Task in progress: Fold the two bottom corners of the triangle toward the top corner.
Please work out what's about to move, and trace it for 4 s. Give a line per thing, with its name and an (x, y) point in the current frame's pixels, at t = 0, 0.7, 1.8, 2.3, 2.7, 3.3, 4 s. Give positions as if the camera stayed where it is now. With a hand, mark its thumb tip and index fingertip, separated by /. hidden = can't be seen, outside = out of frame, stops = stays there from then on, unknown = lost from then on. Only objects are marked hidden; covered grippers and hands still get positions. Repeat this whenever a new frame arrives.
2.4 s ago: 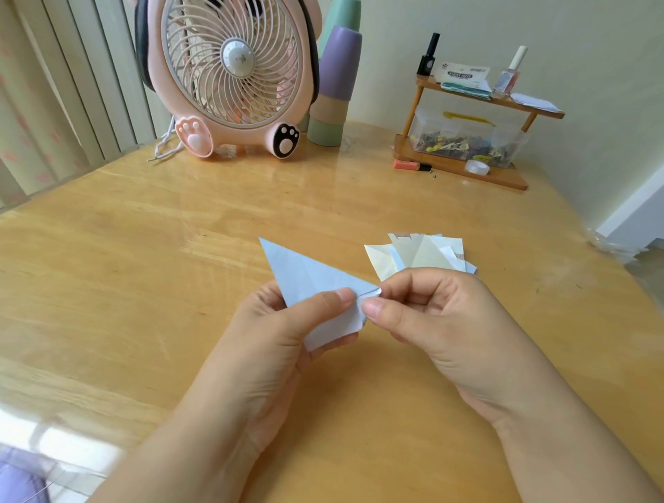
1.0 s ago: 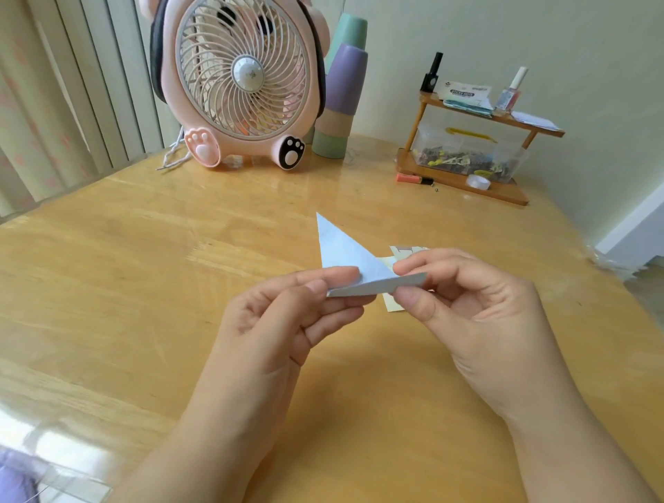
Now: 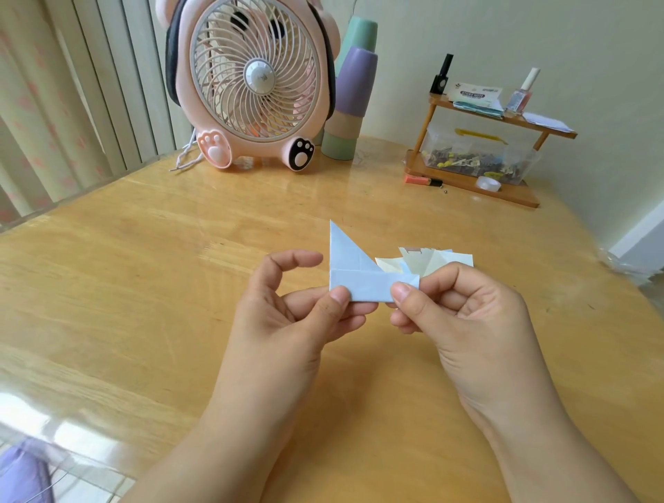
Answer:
light blue folded paper: (358, 273) (361, 284) (345, 350) (337, 364) (329, 365) (313, 377) (331, 365)
left hand: (349, 284)/(329, 255) (373, 308)/(363, 275) (311, 352)/(330, 359) (352, 432)/(315, 412) (356, 436)/(313, 411) (354, 440)/(318, 401) (351, 439)/(313, 400)
right hand: (390, 289)/(411, 300) (388, 294)/(383, 300) (352, 350)/(348, 354) (371, 340)/(353, 336) (343, 350)/(337, 351) (321, 342)/(322, 350) (373, 337)/(372, 348)

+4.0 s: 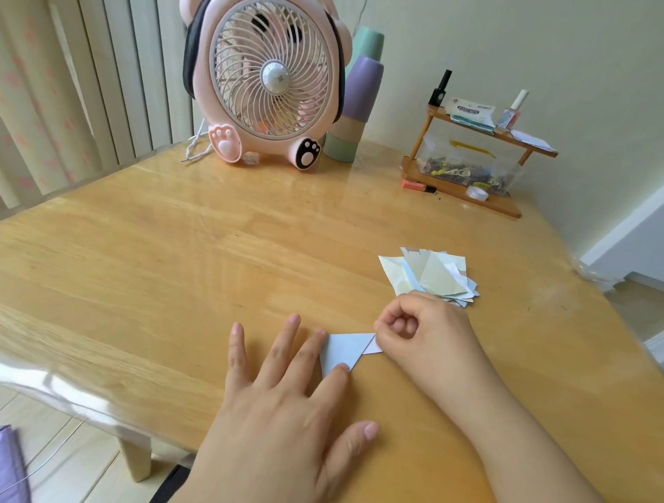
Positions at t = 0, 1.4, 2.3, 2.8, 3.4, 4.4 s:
light blue folded paper: (344, 349) (350, 350) (367, 254) (376, 238) (356, 243) (366, 255)
left hand: (367, 411)/(325, 381) (344, 397)/(332, 383) (352, 245)/(343, 235) (375, 256)/(363, 239) (376, 269)/(368, 261) (379, 278)/(395, 276)
right hand: (380, 326)/(381, 335) (377, 312)/(372, 313) (397, 292)/(417, 250) (384, 288)/(375, 265) (382, 275)/(394, 258) (392, 287)/(394, 302)

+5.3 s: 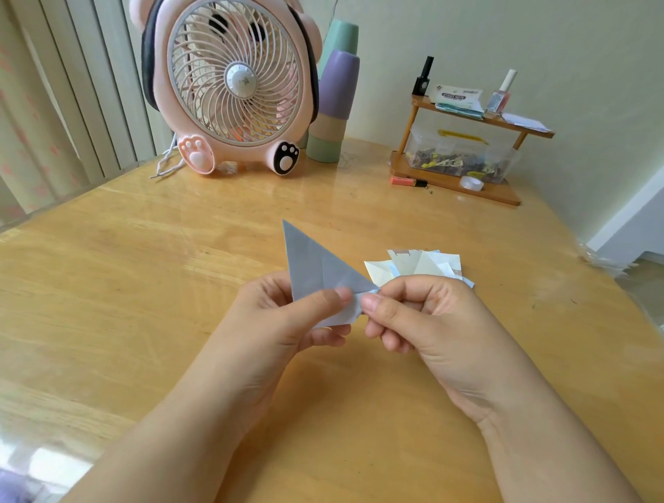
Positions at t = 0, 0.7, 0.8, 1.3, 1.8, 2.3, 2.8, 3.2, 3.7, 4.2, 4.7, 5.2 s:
light blue folded paper: (320, 278) (313, 282) (312, 278) (310, 277) (304, 282) (320, 302) (289, 387) (292, 377) (291, 375) (289, 374) (290, 375) (297, 404)
left hand: (351, 298)/(366, 296) (353, 299)/(369, 298) (350, 297)/(364, 295) (341, 289)/(361, 290) (347, 297)/(360, 293) (354, 326)/(367, 325) (297, 396)/(281, 342) (312, 464)/(320, 418) (307, 461)/(313, 420) (304, 461)/(315, 423) (304, 461)/(318, 418) (301, 450)/(300, 409)
right hand: (354, 299)/(364, 321) (359, 286)/(357, 324) (370, 274)/(358, 319) (350, 290)/(363, 322) (355, 294)/(355, 325) (351, 322)/(371, 339) (317, 390)/(330, 409) (322, 388)/(347, 388) (336, 390)/(338, 403) (326, 405)/(330, 420) (320, 416)/(327, 428) (338, 395)/(342, 406)

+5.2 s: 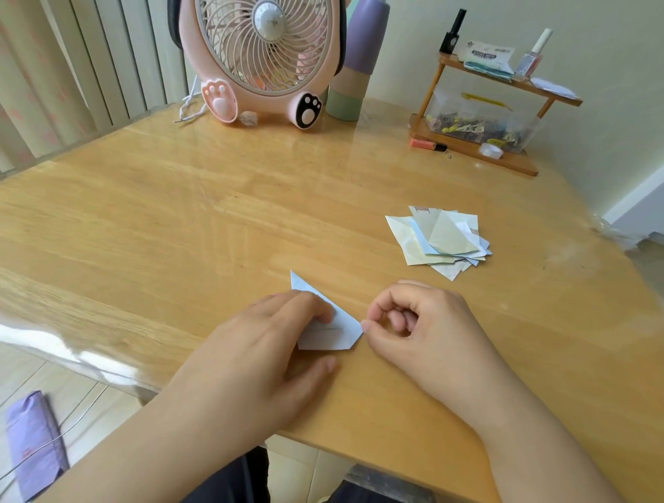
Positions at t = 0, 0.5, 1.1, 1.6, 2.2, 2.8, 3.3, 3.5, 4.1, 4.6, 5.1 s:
light blue folded paper: (330, 328) (312, 311) (306, 311) (313, 316) (335, 308) (358, 307) (349, 305) (344, 303) (341, 307) (381, 230) (326, 176)
left hand: (336, 361)/(335, 330) (301, 320)/(287, 336) (284, 319)/(287, 316) (283, 309)/(309, 296) (315, 298)/(324, 274) (312, 313)/(336, 319) (314, 319)/(340, 301) (311, 316)/(340, 297) (313, 318)/(330, 273) (343, 238)/(343, 244) (322, 183)/(307, 146)
right hand: (364, 326)/(369, 333) (342, 317)/(345, 323) (343, 312)/(351, 323) (355, 314)/(363, 328) (340, 315)/(339, 310) (361, 303)/(363, 312) (377, 302)/(379, 312) (384, 301)/(386, 307) (344, 308)/(354, 294) (384, 245)/(390, 239) (429, 245)/(435, 224)

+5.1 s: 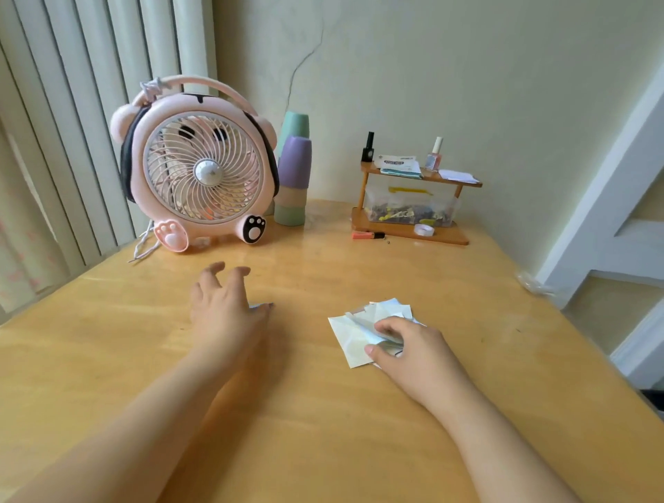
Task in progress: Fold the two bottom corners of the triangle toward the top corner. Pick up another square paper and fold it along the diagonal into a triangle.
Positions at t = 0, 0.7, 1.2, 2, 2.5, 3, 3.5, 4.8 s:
light blue folded paper: (254, 306) (242, 312) stops
cream and blue square paper: (370, 328) (366, 333) (370, 328) (327, 284) (342, 287) (340, 305) (344, 343) (342, 334)
left hand: (263, 301)/(246, 269) (312, 326)/(319, 325) (325, 332)/(331, 321) (326, 306)/(338, 288) (346, 318)/(344, 313) (341, 320)/(307, 305) (364, 345)/(358, 315) (366, 327)/(356, 306)
right hand: (367, 343)/(372, 320) (366, 354)/(373, 344) (374, 337)/(377, 346) (392, 308)/(389, 301) (382, 313)/(373, 307) (370, 315)/(378, 325) (367, 329)/(387, 300) (379, 317)/(367, 324)

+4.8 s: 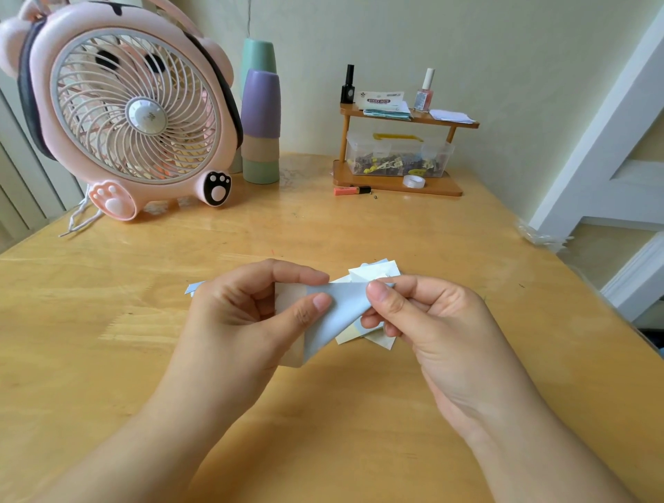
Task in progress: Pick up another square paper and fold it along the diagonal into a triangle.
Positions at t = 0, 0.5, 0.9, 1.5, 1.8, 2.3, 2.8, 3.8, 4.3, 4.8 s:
cream and blue square paper: (324, 313) (323, 314) (321, 313) (321, 315) (320, 314) (308, 311) (323, 323) (299, 441) (290, 443) (292, 444)
left hand: (355, 302)/(340, 275) (337, 300)/(338, 277) (351, 295)/(334, 279) (345, 298)/(334, 270) (335, 295)/(336, 279) (323, 293)/(326, 277) (333, 305)/(341, 278) (264, 416)/(286, 410) (274, 399)/(278, 382) (243, 484)/(281, 450)
right hand: (372, 288)/(356, 297) (374, 289)/(355, 294) (394, 266)/(353, 281) (369, 285)/(359, 300) (377, 284)/(361, 304) (390, 265)/(361, 292) (361, 296)/(351, 318) (311, 375)/(325, 389) stops

